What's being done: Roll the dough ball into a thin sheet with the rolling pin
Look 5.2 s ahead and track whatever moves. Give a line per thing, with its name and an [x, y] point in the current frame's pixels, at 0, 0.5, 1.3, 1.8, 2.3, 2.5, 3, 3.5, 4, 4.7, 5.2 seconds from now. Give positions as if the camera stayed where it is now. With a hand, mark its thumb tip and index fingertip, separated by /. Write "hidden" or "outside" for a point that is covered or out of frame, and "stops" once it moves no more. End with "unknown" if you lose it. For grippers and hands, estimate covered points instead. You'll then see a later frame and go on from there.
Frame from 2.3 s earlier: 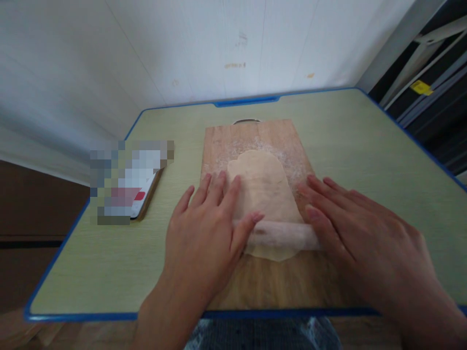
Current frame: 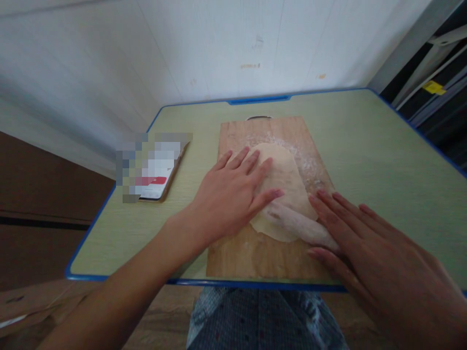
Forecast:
floured wooden rolling pin: [286, 218] [278, 234] [279, 225] [278, 225] [274, 227] [279, 226] [283, 216] [276, 233] [273, 244] [272, 243] [278, 230]
left hand: [281, 189]/[271, 159] [274, 212]/[255, 171] [287, 189]/[273, 157] [290, 189]/[277, 155] [284, 202]/[268, 165] [286, 197]/[272, 161] [293, 176]/[277, 149] [281, 215]/[265, 176] [272, 264]/[263, 198] [272, 264]/[262, 198] [283, 207]/[264, 177]
right hand: [313, 250]/[310, 205] [308, 264]/[301, 219] [306, 274]/[299, 223] [305, 266]/[295, 218] [300, 263]/[289, 217] [300, 261]/[290, 216] [298, 244]/[293, 202] [297, 265]/[287, 218] [298, 268]/[284, 224] [300, 257]/[284, 219] [299, 247]/[291, 209]

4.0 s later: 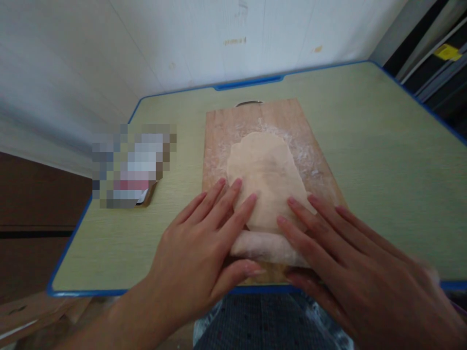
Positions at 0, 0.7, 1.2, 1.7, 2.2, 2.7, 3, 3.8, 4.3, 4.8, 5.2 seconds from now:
floured wooden rolling pin: [267, 247] [267, 246] [273, 230] [270, 240] [273, 233] [278, 225] [280, 241] [277, 220] [279, 224] [282, 238] [281, 228]
left hand: [267, 272]/[255, 195] [266, 272]/[254, 195] [277, 206]/[256, 171] [262, 239]/[242, 194] [253, 229]/[245, 195] [265, 239]/[253, 197] [271, 267]/[269, 214] [273, 243]/[261, 197] [273, 246]/[264, 198] [271, 250]/[266, 205] [276, 248]/[266, 203]
right hand: [295, 271]/[280, 223] [298, 258]/[279, 218] [296, 249]/[287, 206] [303, 252]/[289, 202] [294, 220]/[273, 178] [270, 172]/[262, 142] [288, 195]/[277, 160] [259, 161]/[256, 128] [270, 171]/[263, 138] [296, 195]/[281, 162] [274, 185]/[264, 153]

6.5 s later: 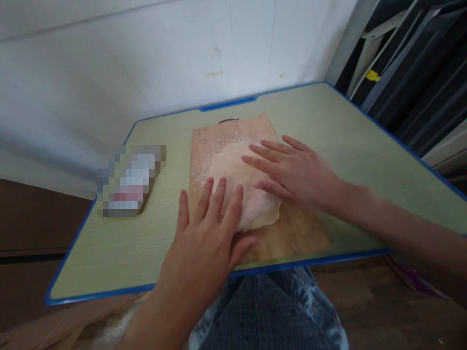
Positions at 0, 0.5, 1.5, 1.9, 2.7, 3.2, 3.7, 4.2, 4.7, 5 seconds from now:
floured wooden rolling pin: [252, 207] [242, 194] [263, 198] [265, 198] [277, 208] [283, 207] [279, 207] [273, 208] [286, 209] [290, 201]
left hand: [259, 231]/[241, 188] [250, 249]/[243, 194] [307, 296]/[296, 228] [302, 271]/[319, 233] [411, 304]/[358, 248] [433, 298]/[377, 250] [397, 280]/[360, 250] [349, 263]/[356, 258] [422, 299]/[368, 249] [406, 276]/[389, 254]
right hand: [248, 186]/[241, 160] [216, 156]/[205, 148] [229, 170]/[219, 150] [233, 168]/[221, 154] [230, 173]/[214, 153] [234, 168]/[218, 148] [231, 175]/[214, 160] [211, 184]/[195, 165] [230, 171]/[211, 155] [253, 159]/[224, 145]

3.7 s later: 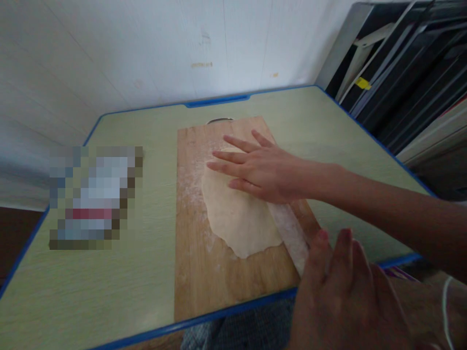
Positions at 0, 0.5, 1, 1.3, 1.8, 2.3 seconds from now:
floured wooden rolling pin: [286, 224] [280, 227] [293, 226] [297, 217] [303, 214] [278, 203]
left hand: [420, 308]/[371, 268] [366, 288]/[368, 278] [442, 324]/[375, 264] [426, 301]/[397, 269] [357, 296]/[375, 273] [213, 216]/[239, 185]
right hand: [228, 185]/[207, 168] [205, 198]/[184, 174] [228, 181]/[204, 162] [253, 168]/[220, 151] [288, 162]/[275, 164] [317, 201]/[309, 188]

